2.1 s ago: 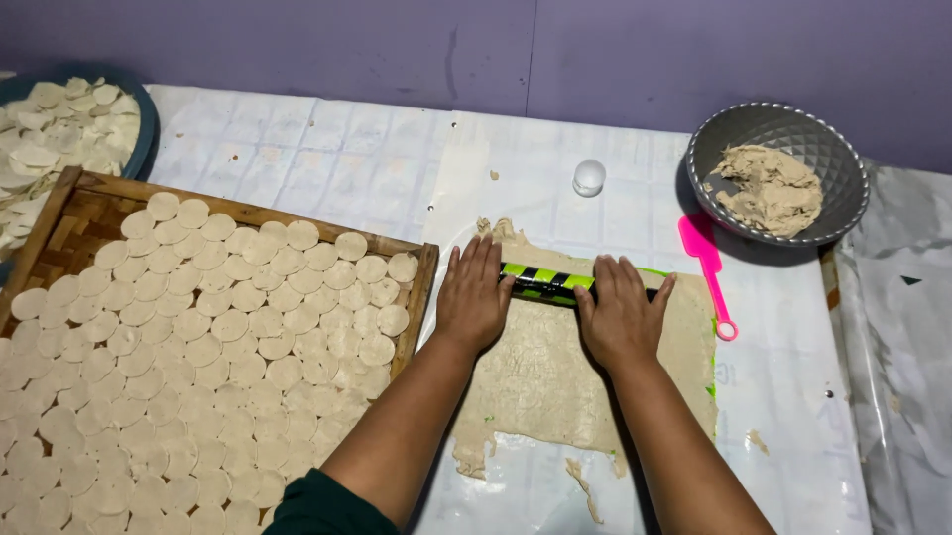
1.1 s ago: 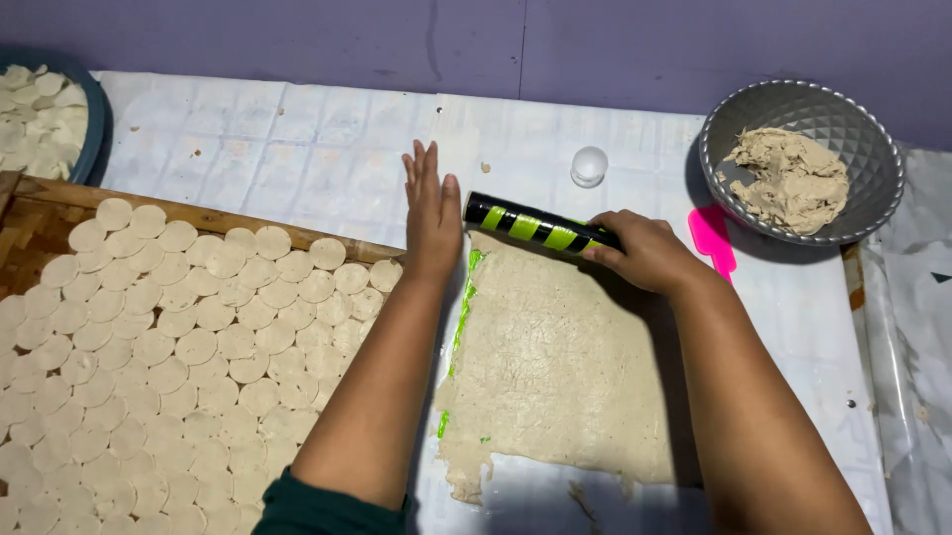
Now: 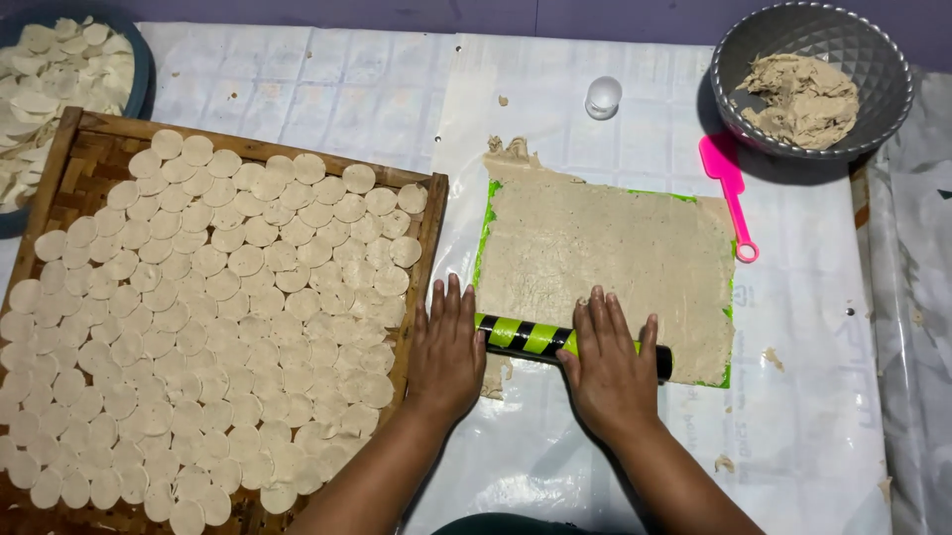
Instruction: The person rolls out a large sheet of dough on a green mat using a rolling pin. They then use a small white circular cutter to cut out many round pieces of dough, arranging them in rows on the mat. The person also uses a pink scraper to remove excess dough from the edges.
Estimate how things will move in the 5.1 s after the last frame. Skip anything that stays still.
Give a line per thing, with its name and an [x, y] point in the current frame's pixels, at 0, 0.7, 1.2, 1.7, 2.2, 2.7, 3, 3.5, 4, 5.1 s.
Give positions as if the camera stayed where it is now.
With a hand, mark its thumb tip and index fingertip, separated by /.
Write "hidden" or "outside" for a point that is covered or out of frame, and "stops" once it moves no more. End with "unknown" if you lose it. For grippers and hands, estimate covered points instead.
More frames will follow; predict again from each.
green and black striped rolling pin: [565, 345] [572, 346] [574, 361] [588, 357] [847, 317] [863, 303] stops
small white circular cutter: [602, 98] [602, 98] [602, 98] [602, 98] [602, 98] [602, 98] [603, 89] [604, 287] [609, 290] [501, 321]
left hand: [482, 324]/[465, 280] [487, 351]/[474, 302] [488, 383]/[468, 330] [502, 381]/[483, 328] [518, 393]/[502, 340] [515, 391]/[499, 343] [517, 396]/[499, 346] [518, 390]/[501, 345] [511, 388]/[502, 361] [517, 391]/[508, 360]
right hand: [563, 348]/[583, 300] [562, 359]/[592, 307] [561, 390]/[585, 332] [597, 386]/[615, 343] [815, 343]/[868, 344] [672, 184]/[673, 177] [614, 123]/[596, 81] [614, 262]/[613, 266] [601, 302]/[610, 269] [504, 338]/[496, 307]

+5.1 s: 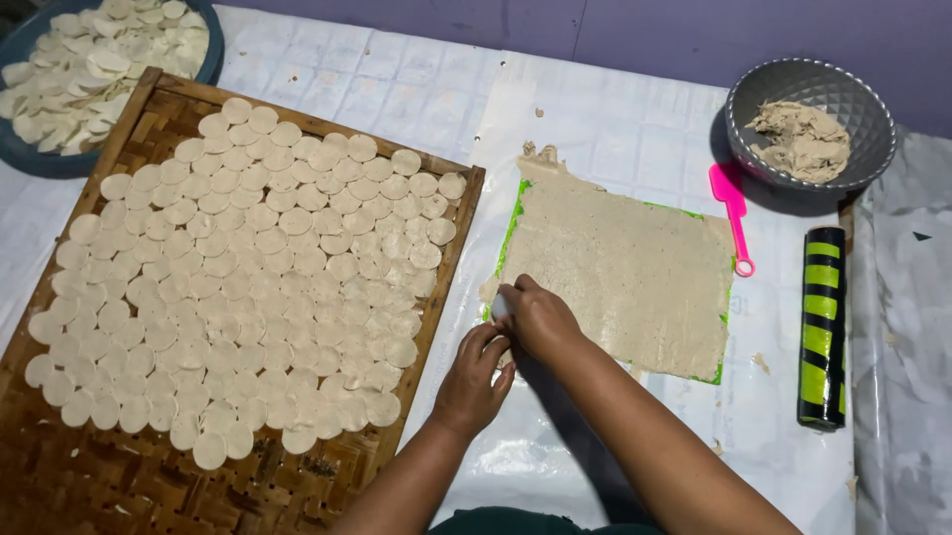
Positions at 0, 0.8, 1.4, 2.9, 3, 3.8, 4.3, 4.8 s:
small white circular cutter: [504, 306] [551, 292] [537, 321] [571, 328] [571, 328] [576, 328] [612, 334] [607, 334]
right hand: [505, 322]/[501, 294] [548, 306]/[552, 271] [537, 334]/[538, 302] [570, 344]/[570, 307] [569, 343]/[570, 306] [582, 339]/[585, 303] [610, 348]/[615, 310] [601, 350]/[609, 313]

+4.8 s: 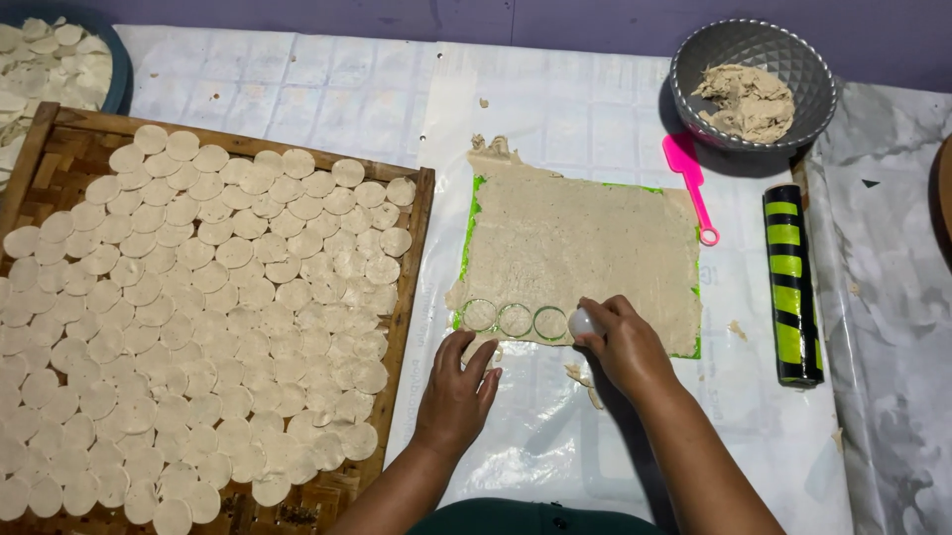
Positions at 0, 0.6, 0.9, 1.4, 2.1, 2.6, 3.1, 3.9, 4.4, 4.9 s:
small white circular cutter: [585, 324] [584, 324] [630, 317] [619, 327] [618, 326] [668, 327] [656, 332] [713, 302] [685, 308] [684, 307]
right hand: [581, 340]/[583, 302] [582, 341]/[583, 303] [628, 332]/[633, 293] [617, 342]/[618, 306] [619, 343]/[619, 305] [664, 342]/[672, 302] [656, 346]/[660, 308] [700, 312]/[718, 273] [677, 321]/[688, 284] [678, 321]/[691, 285]

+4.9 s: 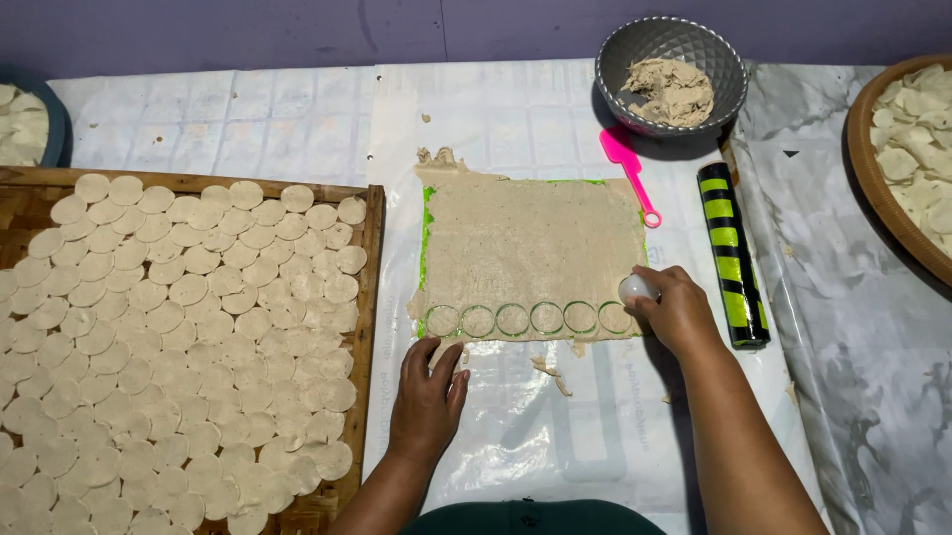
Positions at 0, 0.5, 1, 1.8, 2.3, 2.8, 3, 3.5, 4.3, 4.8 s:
small white circular cutter: [635, 291] [606, 284] [600, 288] [573, 283] [566, 285] [568, 284] [556, 277] [536, 283] [536, 281] [505, 287]
right hand: [631, 305]/[639, 269] [601, 297]/[608, 262] [596, 300]/[602, 265] [570, 296]/[574, 263] [564, 299]/[569, 265] [565, 298]/[570, 264] [554, 289]/[557, 256] [533, 301]/[534, 267] [536, 296]/[532, 262] [506, 303]/[501, 270]

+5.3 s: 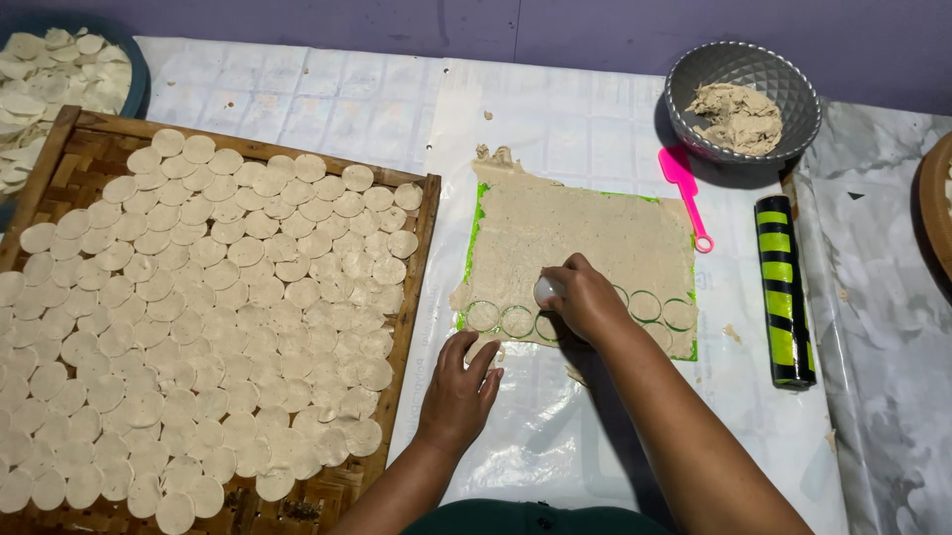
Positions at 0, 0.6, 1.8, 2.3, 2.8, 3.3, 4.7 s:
small white circular cutter: [547, 291] [523, 285] [498, 281] [489, 289] [496, 268] [485, 254] [517, 259]
right hand: [547, 304]/[544, 272] [524, 300]/[519, 265] [505, 292]/[494, 260] [496, 298]/[483, 272] [500, 282]/[490, 249] [485, 270]/[479, 236] [515, 272]/[513, 241]

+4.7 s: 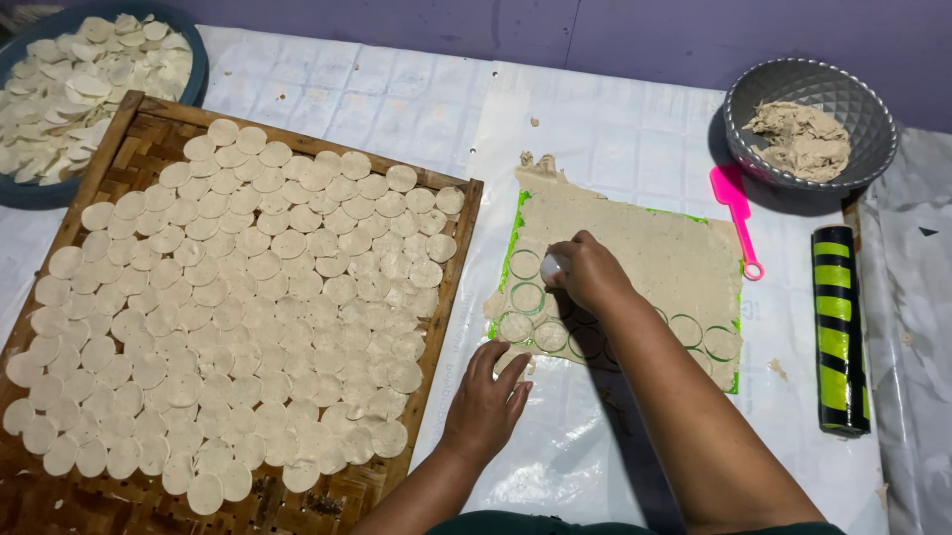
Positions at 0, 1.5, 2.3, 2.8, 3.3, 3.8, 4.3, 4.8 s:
small white circular cutter: [555, 269] [592, 267] [620, 278] [636, 272] [651, 281] [652, 280] [691, 289] [690, 291]
right hand: [552, 282]/[552, 250] [591, 280]/[594, 249] [615, 293]/[620, 260] [634, 284]/[640, 253] [645, 297]/[656, 262] [643, 298]/[654, 263] [686, 303]/[699, 269] [681, 308]/[695, 273]

